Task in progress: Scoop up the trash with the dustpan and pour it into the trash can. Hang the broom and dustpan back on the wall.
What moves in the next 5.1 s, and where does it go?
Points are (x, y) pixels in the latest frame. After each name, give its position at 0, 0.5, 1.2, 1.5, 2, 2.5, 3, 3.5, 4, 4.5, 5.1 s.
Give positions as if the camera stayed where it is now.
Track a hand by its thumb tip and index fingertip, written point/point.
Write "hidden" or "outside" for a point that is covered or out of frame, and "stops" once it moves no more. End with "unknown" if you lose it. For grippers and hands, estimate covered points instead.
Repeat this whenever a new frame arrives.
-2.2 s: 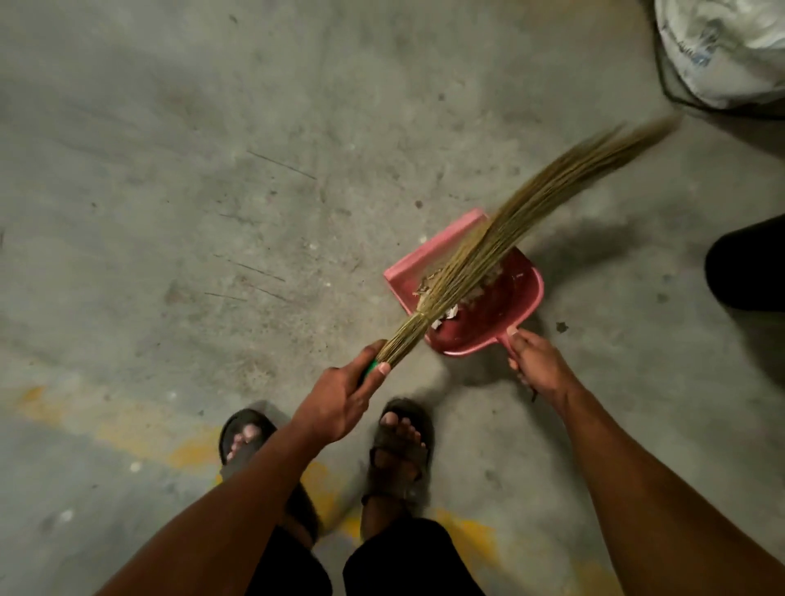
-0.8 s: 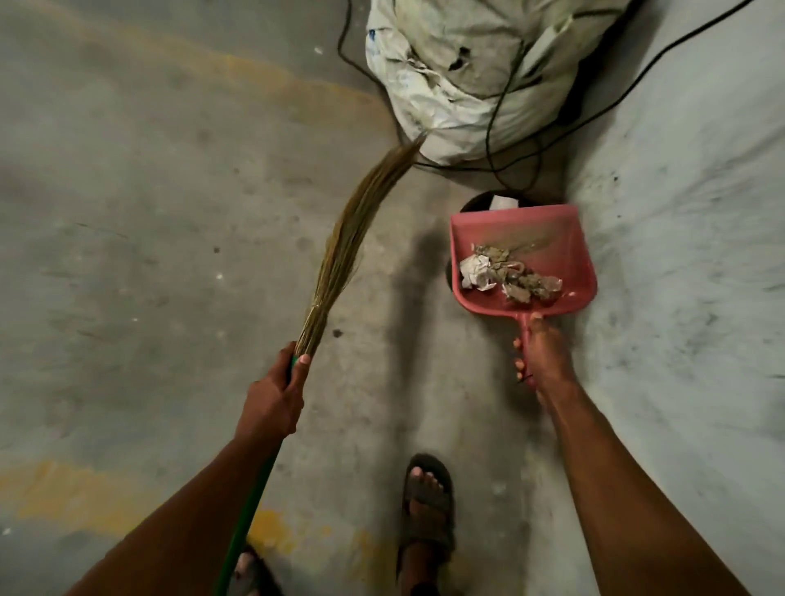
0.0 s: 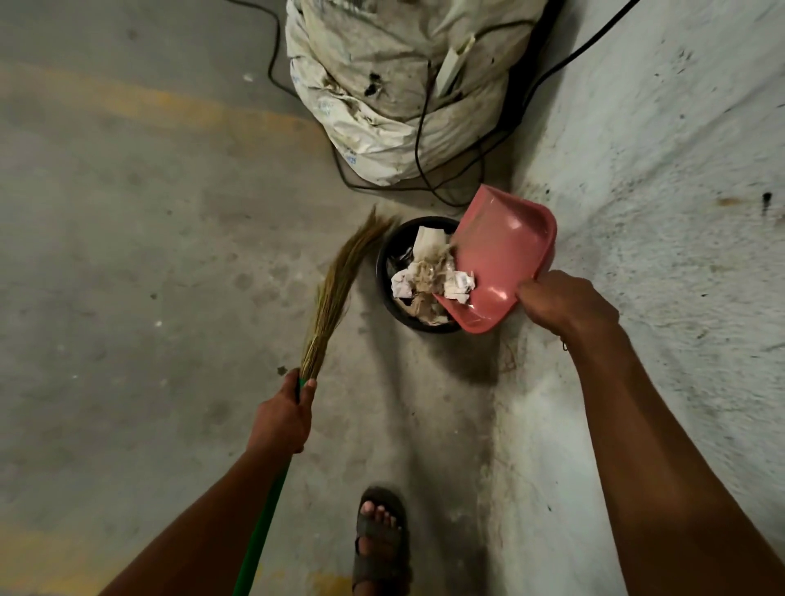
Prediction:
grass broom with green handle: (314, 350) (312, 358) (313, 363) (313, 356) (317, 372) (293, 394) (361, 568) hidden hidden hidden hidden
red plastic dustpan: (500, 258) (511, 238) (492, 271) (492, 270) (491, 314) (418, 500) outside hidden hidden hidden hidden
left hand: (314, 381)/(295, 365) (310, 391)/(292, 372) (308, 402)/(291, 387) (310, 393)/(293, 376) (301, 418)/(291, 402) (247, 486)/(251, 435) outside unknown
right hand: (526, 281)/(536, 300) (539, 273)/(555, 280) (515, 326)/(521, 328) (513, 329)/(520, 331) (489, 372)/(491, 383) (389, 563)/(391, 559) outside unknown

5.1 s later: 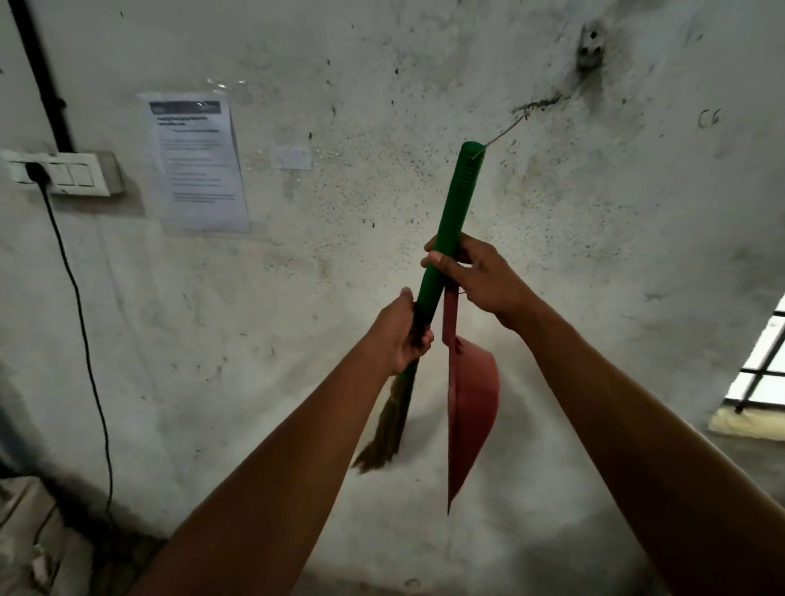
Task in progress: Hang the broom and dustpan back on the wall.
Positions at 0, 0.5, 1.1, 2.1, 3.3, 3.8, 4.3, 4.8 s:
grass broom with green handle: (421, 320) (454, 436) (546, 412) (526, 331) (548, 323) stops
red plastic dustpan: (470, 406) (500, 404) (597, 352) (617, 265) (610, 302) (617, 299) (604, 286) (584, 223)
left hand: (406, 294)/(427, 312) (482, 123)/(497, 148) (595, 124)/(597, 136) (582, 78)/(572, 93) (653, 113)/(640, 93) (627, 103)/(638, 93) (620, 97)/(625, 90) (593, 54)/(605, 53)
right hand: (433, 252)/(429, 249) (458, 264)/(457, 269) (595, 167)/(584, 183) (598, 105)/(592, 101) (681, 89)/(663, 94) (657, 132)/(633, 122) (634, 121)/(621, 126) (604, 86)/(637, 63)

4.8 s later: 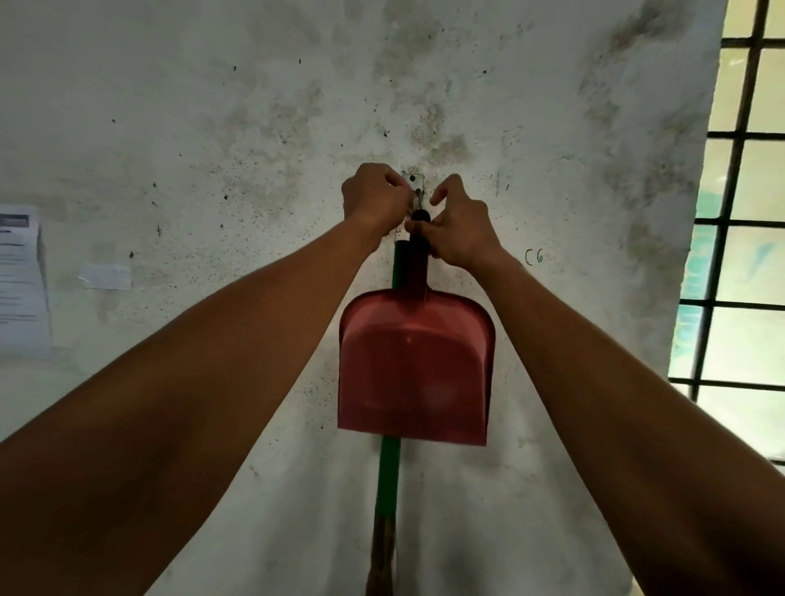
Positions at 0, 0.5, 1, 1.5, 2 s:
red plastic dustpan: (415, 362) (422, 356) (376, 371) (378, 374) (374, 383)
left hand: (398, 194)/(407, 194) (401, 198)/(407, 195) (398, 206)/(409, 201) (390, 243)/(387, 231) (295, 322)/(292, 310)
right hand: (408, 224)/(438, 205) (415, 222)/(415, 198) (421, 235)/(409, 211) (410, 259)/(411, 228) (434, 361)/(445, 331)

